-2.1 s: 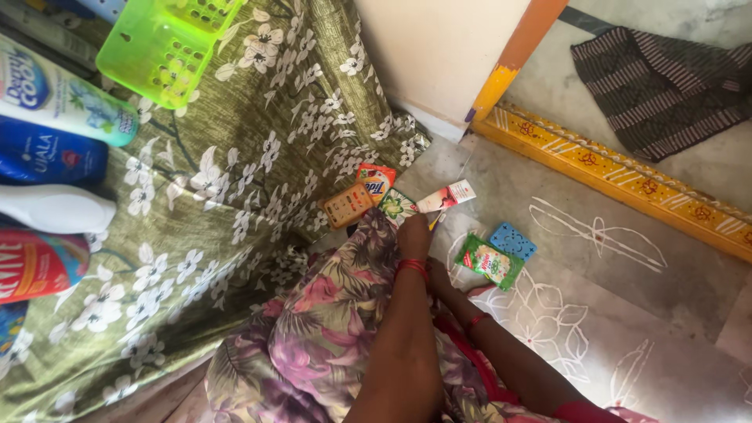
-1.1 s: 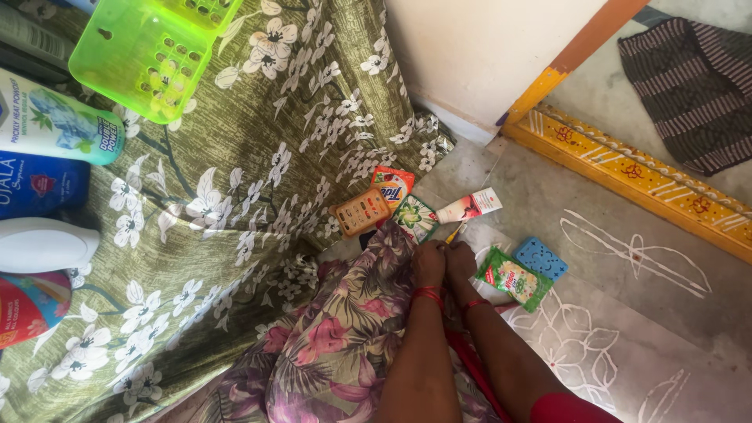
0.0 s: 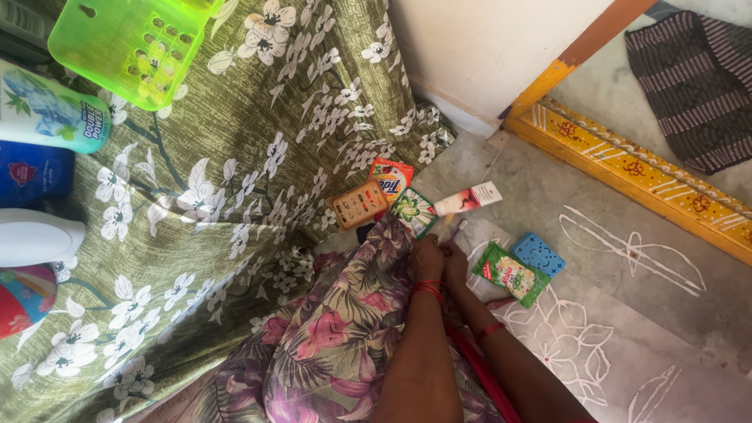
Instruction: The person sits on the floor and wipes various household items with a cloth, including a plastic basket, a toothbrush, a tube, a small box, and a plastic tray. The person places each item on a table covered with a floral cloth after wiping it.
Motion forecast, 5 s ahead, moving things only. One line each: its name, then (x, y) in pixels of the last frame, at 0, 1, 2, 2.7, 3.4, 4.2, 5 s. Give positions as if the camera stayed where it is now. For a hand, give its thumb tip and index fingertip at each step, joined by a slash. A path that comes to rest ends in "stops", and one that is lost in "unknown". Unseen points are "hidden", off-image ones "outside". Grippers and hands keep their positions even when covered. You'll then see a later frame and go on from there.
yellow toothbrush: (448, 229) (460, 175) (398, 184) (272, 219) (352, 291) (326, 217) (328, 182)
cream, red and yellow wiping cloth: (448, 249) (490, 197) (457, 257) (395, 327) (313, 281) (333, 290) (299, 311)
left hand: (434, 243)/(435, 236) (462, 183)/(455, 169) (397, 198)/(398, 187) (301, 284)/(317, 259) (337, 299)/(357, 313) (325, 347)/(311, 302) (333, 283)/(337, 256)
right hand: (435, 248)/(440, 244) (499, 203)/(499, 181) (447, 291)/(452, 253) (384, 353)/(381, 292) (319, 284)/(308, 247) (339, 315)/(330, 272) (339, 317)/(293, 293)

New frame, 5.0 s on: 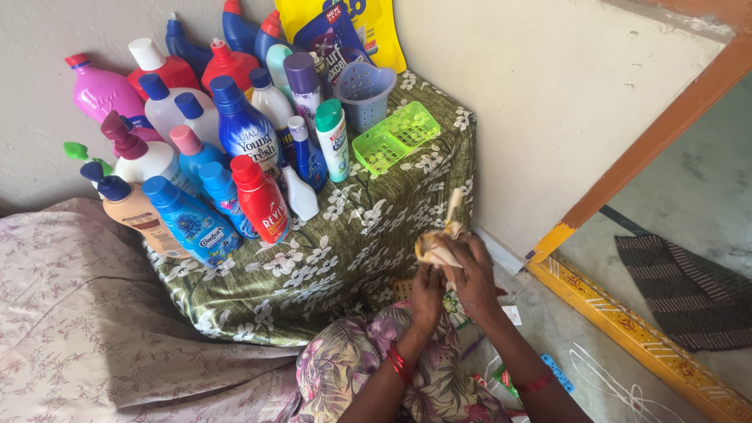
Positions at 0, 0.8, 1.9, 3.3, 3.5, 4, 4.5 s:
yellow toothbrush: (451, 217) (449, 224) (386, 89) (349, 88) stops
cream, red and yellow wiping cloth: (439, 248) (449, 265) (412, 105) (460, 124) (496, 174) (538, 303) (490, 323)
left hand: (438, 263)/(442, 254) (445, 274)/(450, 264) (388, 111)/(381, 92) (407, 99)/(404, 95) (444, 145)/(442, 137) (491, 261)/(493, 259) (490, 317)/(487, 317)
right hand: (452, 260)/(445, 235) (460, 275)/(452, 253) (402, 99)/(403, 89) (411, 97)/(408, 88) (448, 141)/(448, 136) (496, 260)/(498, 257) (486, 318)/(486, 315)

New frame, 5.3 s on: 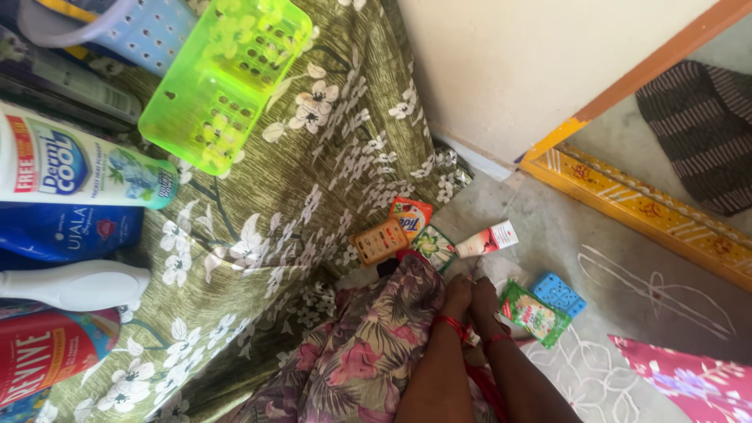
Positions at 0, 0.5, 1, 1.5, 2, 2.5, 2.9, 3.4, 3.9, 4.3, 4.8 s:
purple toothbrush: hidden (476, 263) (499, 208) (509, 305) (461, 391) (459, 404) outside outside outside outside (478, 420)
cream, red and yellow wiping cloth: (474, 279) (470, 282) (517, 253) (471, 303) (462, 256) (462, 277) (481, 286) (462, 321) (477, 331) (494, 323) (498, 277)
left hand: (472, 268)/(470, 272) (465, 261)/(462, 249) (481, 214)/(489, 215) (461, 276)/(472, 265) (442, 274)/(464, 295) (440, 293)/(461, 271) (427, 291)/(434, 266) (431, 309)/(455, 297) (419, 275)/(439, 260) (399, 271)/(396, 247) (450, 288)/(457, 285)
right hand: (465, 275)/(476, 284) (471, 274)/(479, 270) (531, 227)/(539, 217) (462, 290)/(473, 280) (500, 215)/(494, 181) (473, 255)/(461, 227) (473, 280)/(467, 250) (440, 336)/(441, 302) (458, 330)/(451, 300) (489, 317)/(477, 289) (509, 227)/(490, 209)

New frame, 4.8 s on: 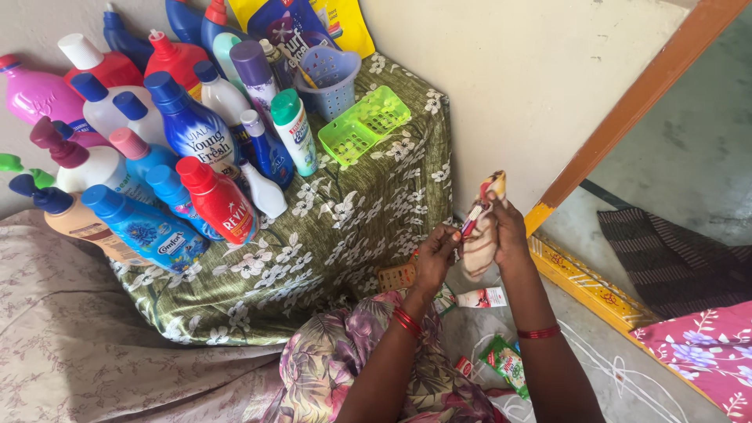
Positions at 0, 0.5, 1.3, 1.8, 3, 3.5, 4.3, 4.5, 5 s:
purple toothbrush: (464, 229) (447, 214) (376, 87) (320, 40) hidden hidden hidden hidden hidden
cream, red and yellow wiping cloth: (482, 229) (465, 244) (394, 93) (347, 52) (444, 231) (444, 280) (456, 299) (458, 300) (434, 298)
orange slotted soap dish: (396, 277) (396, 277) (396, 277) (396, 277) (396, 277) (396, 277) (396, 277) (396, 277) (408, 265)
left hand: (455, 233)/(459, 236) (441, 220)/(441, 214) (369, 92)/(370, 74) (329, 56)/(322, 38) (438, 240)/(438, 233) (421, 281)/(423, 278) (419, 296)/(419, 287) (414, 296)/(414, 291) (403, 269)/(397, 271)
right hand: (490, 196)/(483, 194) (450, 223)/(448, 216) (387, 85)/(388, 69) (327, 37)/(332, 33) (441, 229)/(445, 222) (435, 273)/(440, 270) (423, 286)/(416, 278) (419, 291)/(422, 286) (428, 281)/(428, 281)

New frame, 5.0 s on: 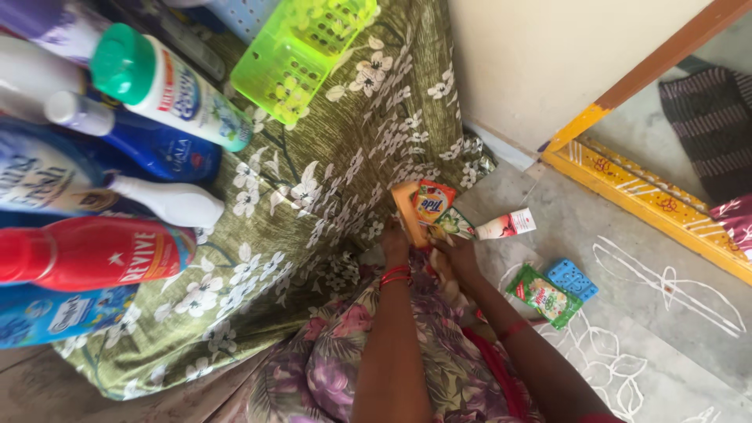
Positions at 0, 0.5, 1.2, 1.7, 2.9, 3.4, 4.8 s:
cream, red and yellow wiping cloth: (444, 261) (539, 231) (521, 220) (490, 229) (558, 232) (540, 226) (602, 206)
orange slotted soap dish: (409, 214) (462, 204) (477, 218) (501, 199) (500, 243) (482, 265) (457, 131)
left hand: (403, 223)/(397, 223) (442, 194)/(440, 178) (447, 205)/(429, 177) (449, 213)/(441, 186) (475, 214)/(472, 197) (473, 235)/(489, 195) (435, 118)/(398, 101)
right hand: (435, 242)/(434, 239) (574, 199)/(562, 196) (518, 226)/(533, 195) (473, 236)/(481, 202) (551, 245)/(557, 208) (585, 212)/(579, 175) (505, 180)/(507, 157)

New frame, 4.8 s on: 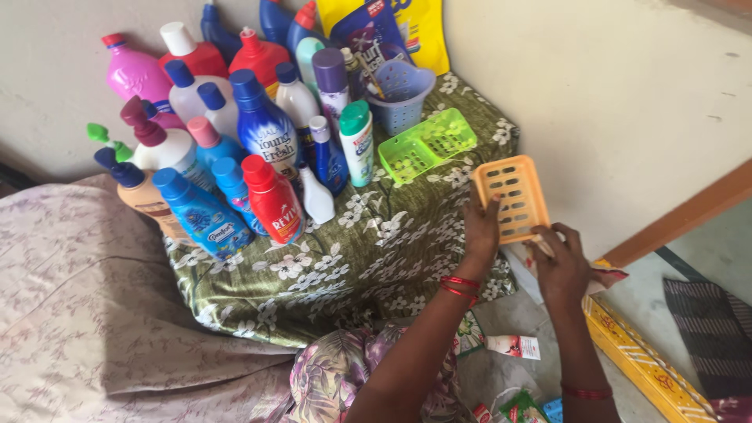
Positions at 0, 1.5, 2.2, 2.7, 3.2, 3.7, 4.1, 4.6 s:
cream, red and yellow wiping cloth: (593, 276) (542, 122) (555, 132) (515, 183) (534, 301) (535, 382) (516, 364) (527, 371)
orange slotted soap dish: (512, 200) (462, 86) (464, 85) (464, 85) hidden hidden hidden hidden
left hand: (497, 197)/(475, 183) (465, 144)/(455, 118) (464, 154)/(455, 125) (486, 196)/(479, 167) (513, 284)/(520, 266) (521, 360)/(522, 344) (511, 367)/(512, 354) (498, 361)/(495, 346)
right hand: (533, 245)/(538, 229) (495, 102)/(488, 93) (500, 110)/(498, 90) (510, 176)/(512, 163) (526, 286)/(531, 272) (531, 360)/(534, 348) (512, 360)/(515, 351) (491, 339)/(491, 319)

